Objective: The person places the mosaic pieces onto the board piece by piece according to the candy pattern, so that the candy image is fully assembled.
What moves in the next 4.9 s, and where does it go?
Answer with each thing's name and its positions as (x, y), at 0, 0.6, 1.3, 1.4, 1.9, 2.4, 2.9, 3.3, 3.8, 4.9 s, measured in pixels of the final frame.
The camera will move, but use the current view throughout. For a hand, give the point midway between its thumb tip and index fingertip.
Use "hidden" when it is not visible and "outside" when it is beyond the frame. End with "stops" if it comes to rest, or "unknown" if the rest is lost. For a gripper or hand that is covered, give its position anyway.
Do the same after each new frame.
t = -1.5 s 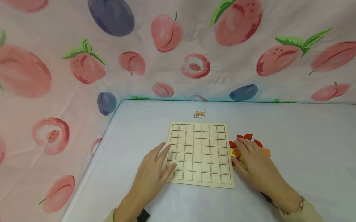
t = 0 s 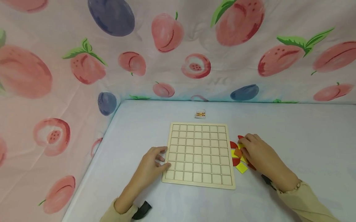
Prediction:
yellow square tile: (241, 146) (242, 147) (241, 146) (240, 145) (229, 148) (224, 152) stops
right hand: (241, 148) (242, 149) (241, 148) (241, 147) (229, 150) (224, 151) (225, 149) (232, 146) (232, 146) (228, 144)

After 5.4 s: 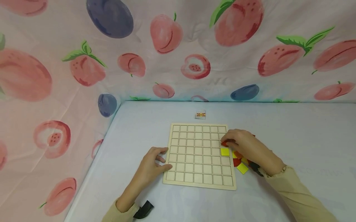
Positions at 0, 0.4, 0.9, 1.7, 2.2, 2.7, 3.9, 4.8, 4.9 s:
red quarter-circle tile: (242, 137) (242, 137) (242, 137) (242, 137) (242, 137) (242, 137) (240, 139) (229, 148) (228, 150)
right hand: (224, 145) (222, 146) (222, 146) (222, 147) (229, 146) (238, 145) (238, 143) (228, 151) (228, 153)

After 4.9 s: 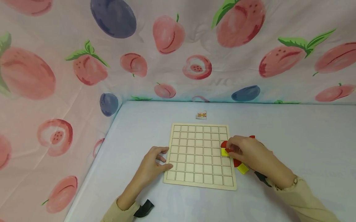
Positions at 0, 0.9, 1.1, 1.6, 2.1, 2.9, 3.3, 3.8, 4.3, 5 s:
red quarter-circle tile: (229, 150) (226, 156) (225, 157) (225, 161) stops
right hand: (228, 153) (225, 159) (224, 161) (223, 165) (224, 164) (225, 162) (229, 159) (237, 155) (239, 156) (232, 155)

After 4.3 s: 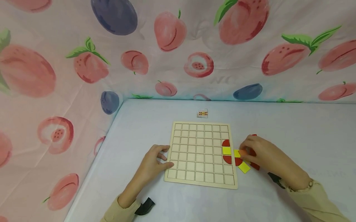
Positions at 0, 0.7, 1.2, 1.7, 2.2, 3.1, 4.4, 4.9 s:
orange square tile: (243, 153) (236, 152) (226, 150) (218, 149) stops
right hand: (241, 155) (234, 154) (225, 153) (217, 151) (217, 151) (225, 148) (250, 141) (252, 140)

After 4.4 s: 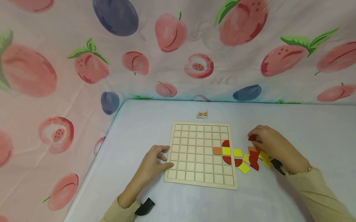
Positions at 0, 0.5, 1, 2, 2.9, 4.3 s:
red quarter-circle tile: (253, 138) (251, 138) (250, 138) (223, 138) (217, 143) (217, 143)
right hand: (250, 141) (251, 141) (249, 142) (223, 140) (218, 144) (220, 143)

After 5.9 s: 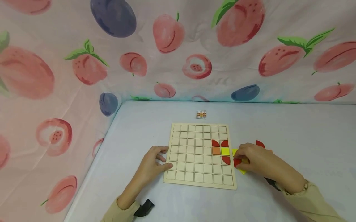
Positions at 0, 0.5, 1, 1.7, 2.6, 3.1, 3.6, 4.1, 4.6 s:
red quarter-circle tile: (237, 162) (236, 162) (232, 158) (218, 159) stops
right hand: (236, 165) (236, 164) (232, 159) (218, 159) (215, 158) (225, 153) (235, 152) stops

